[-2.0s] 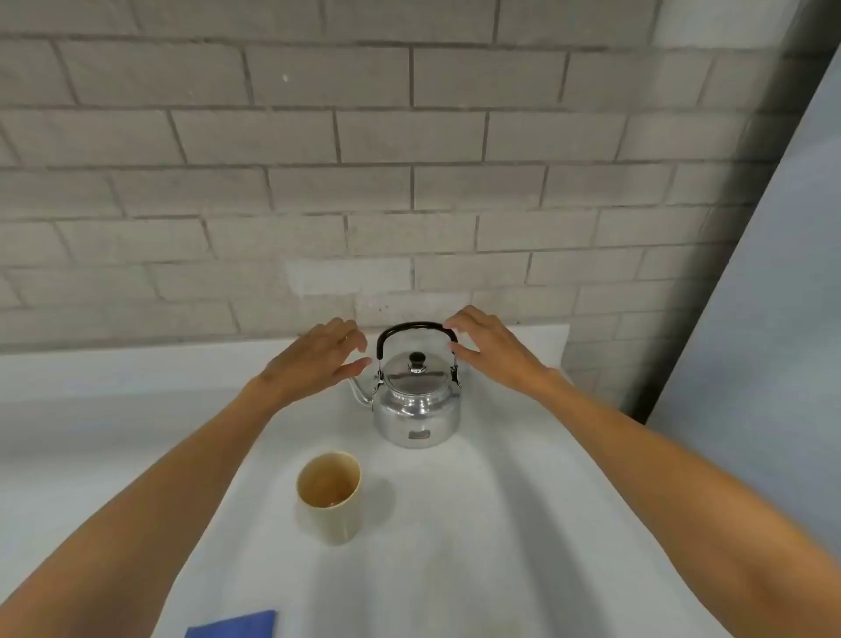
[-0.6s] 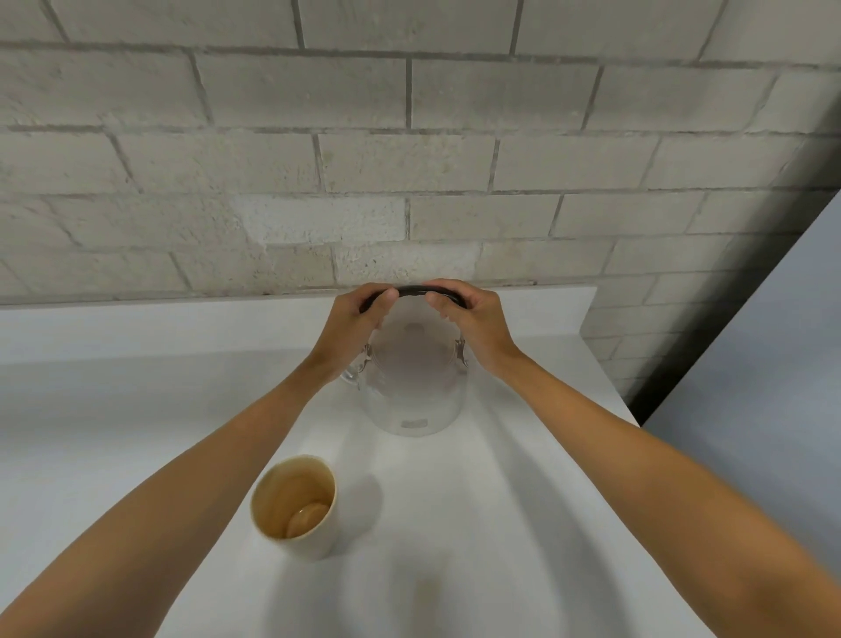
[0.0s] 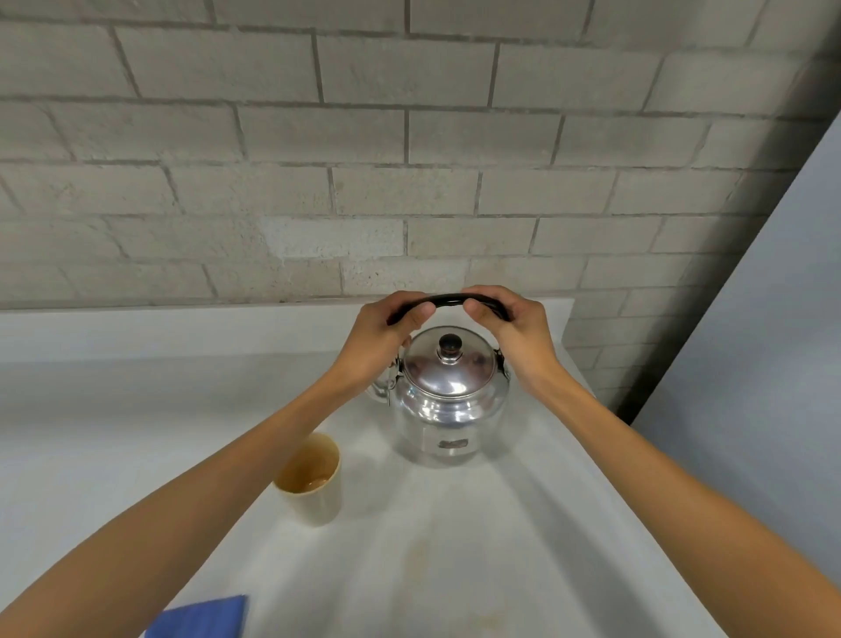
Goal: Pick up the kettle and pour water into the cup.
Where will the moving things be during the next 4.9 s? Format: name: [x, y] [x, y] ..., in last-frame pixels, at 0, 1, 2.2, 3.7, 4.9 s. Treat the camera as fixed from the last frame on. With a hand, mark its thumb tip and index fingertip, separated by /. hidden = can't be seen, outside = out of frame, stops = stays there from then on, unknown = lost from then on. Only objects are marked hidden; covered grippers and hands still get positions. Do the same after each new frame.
silver kettle with black handle: [449, 392] [439, 468] [455, 455] [467, 435] [442, 441]
left hand: [429, 303]/[435, 300] [319, 521]/[283, 419] [330, 516]/[309, 448] [331, 515]/[310, 447] [331, 524]/[309, 446]
right hand: [464, 302]/[462, 291] [419, 357]/[415, 342] [408, 349]/[398, 334] [408, 336]/[399, 316] [428, 324]/[419, 309]

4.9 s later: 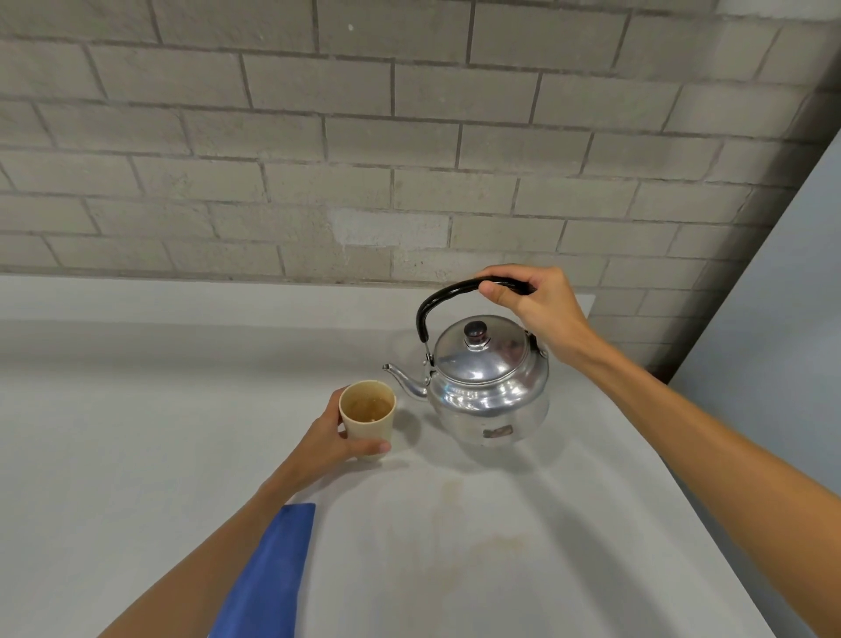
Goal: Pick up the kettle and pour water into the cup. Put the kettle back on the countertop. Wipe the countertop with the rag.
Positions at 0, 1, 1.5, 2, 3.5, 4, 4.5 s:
silver kettle with black handle: [486, 376] [473, 378] [456, 360] [452, 348] stops
folded blue rag: [269, 581] [269, 581] [269, 581] [269, 581] [269, 581] [269, 581] [287, 577]
left hand: [388, 448]/[369, 391] [474, 309]/[469, 288] [448, 296]/[447, 305] [445, 287]/[442, 295] [311, 525]/[300, 492] [239, 631]/[210, 590] outside
right hand: [480, 286]/[474, 273] [494, 310]/[490, 299] [474, 301]/[470, 291] [469, 292]/[466, 281] [394, 469]/[389, 458] [309, 511]/[315, 497] [304, 520]/[305, 519]

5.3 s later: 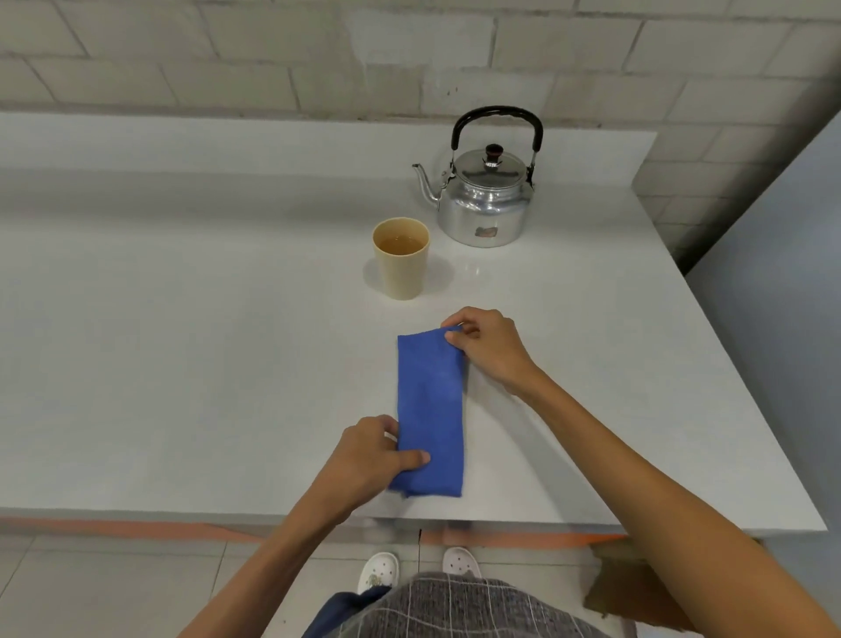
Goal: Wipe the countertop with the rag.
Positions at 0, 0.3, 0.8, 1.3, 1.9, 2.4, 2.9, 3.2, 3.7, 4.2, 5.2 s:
folded blue rag: [431, 412] [429, 417] [425, 405] [512, 400] [481, 438] [564, 351] [463, 388] [529, 445] [515, 336] [433, 373] [370, 377]
left hand: [429, 450]/[407, 440] [416, 420]/[379, 418] [373, 380]/[366, 345] [376, 386]/[365, 348] [376, 386]/[365, 348] [375, 387]/[365, 349] [374, 387]/[364, 349] [374, 388]/[365, 349] [374, 387]/[365, 351] [370, 386]/[364, 353] [345, 410]/[321, 387]
right hand: [450, 334]/[443, 329] [447, 357]/[436, 340] [402, 368]/[416, 331] [483, 366]/[492, 330] [454, 407]/[456, 364] [540, 322]/[547, 295] [437, 363]/[433, 329] [496, 413]/[489, 372] [491, 312]/[494, 284] [403, 351]/[402, 318] [348, 339]/[357, 317]

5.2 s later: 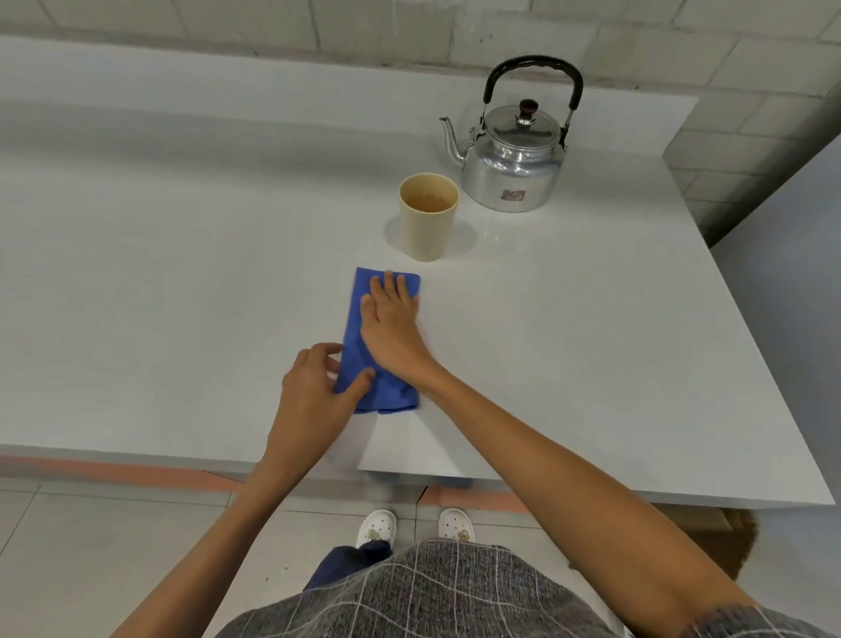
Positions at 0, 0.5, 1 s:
folded blue rag: [380, 341] [340, 347] [343, 347]
left hand: [367, 368]/[342, 344] [312, 382]/[301, 373] [328, 385]/[310, 375]

